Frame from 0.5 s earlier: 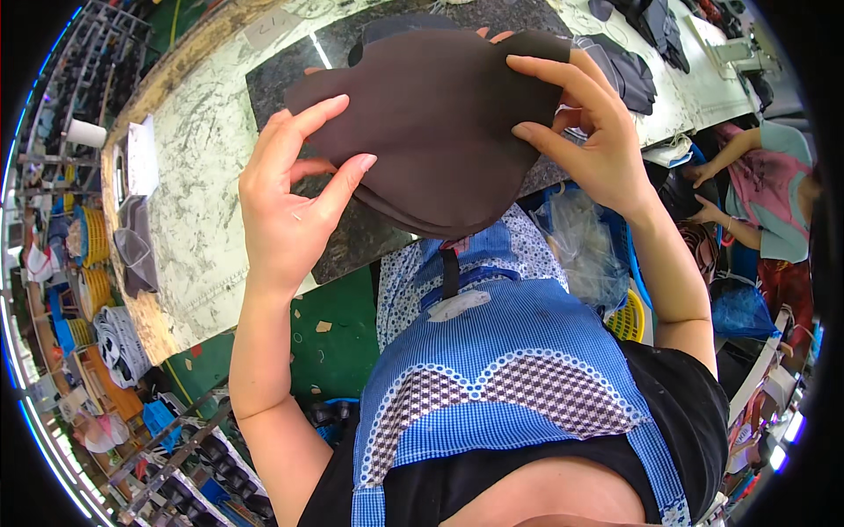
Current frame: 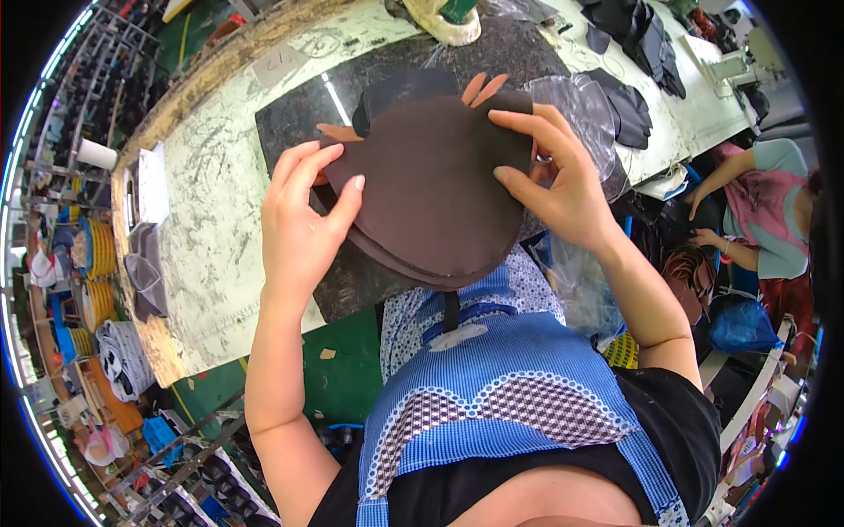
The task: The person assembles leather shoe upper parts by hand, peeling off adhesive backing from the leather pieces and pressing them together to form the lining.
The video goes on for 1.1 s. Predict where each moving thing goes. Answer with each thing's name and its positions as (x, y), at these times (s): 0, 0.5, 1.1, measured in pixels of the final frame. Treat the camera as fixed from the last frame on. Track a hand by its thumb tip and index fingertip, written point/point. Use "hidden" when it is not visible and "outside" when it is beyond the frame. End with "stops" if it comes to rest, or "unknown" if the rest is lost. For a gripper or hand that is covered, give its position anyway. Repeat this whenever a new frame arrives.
brown leather shoe upper piece: (433, 184) (448, 187) (462, 175)
stack of brown leather pieces: (402, 267) (399, 193) (369, 225)
left hand: (356, 186)/(343, 153) (458, 245)/(437, 155) (303, 217)/(336, 204)
right hand: (510, 177)/(501, 121) (503, 129)/(510, 74) (528, 143)/(512, 128)

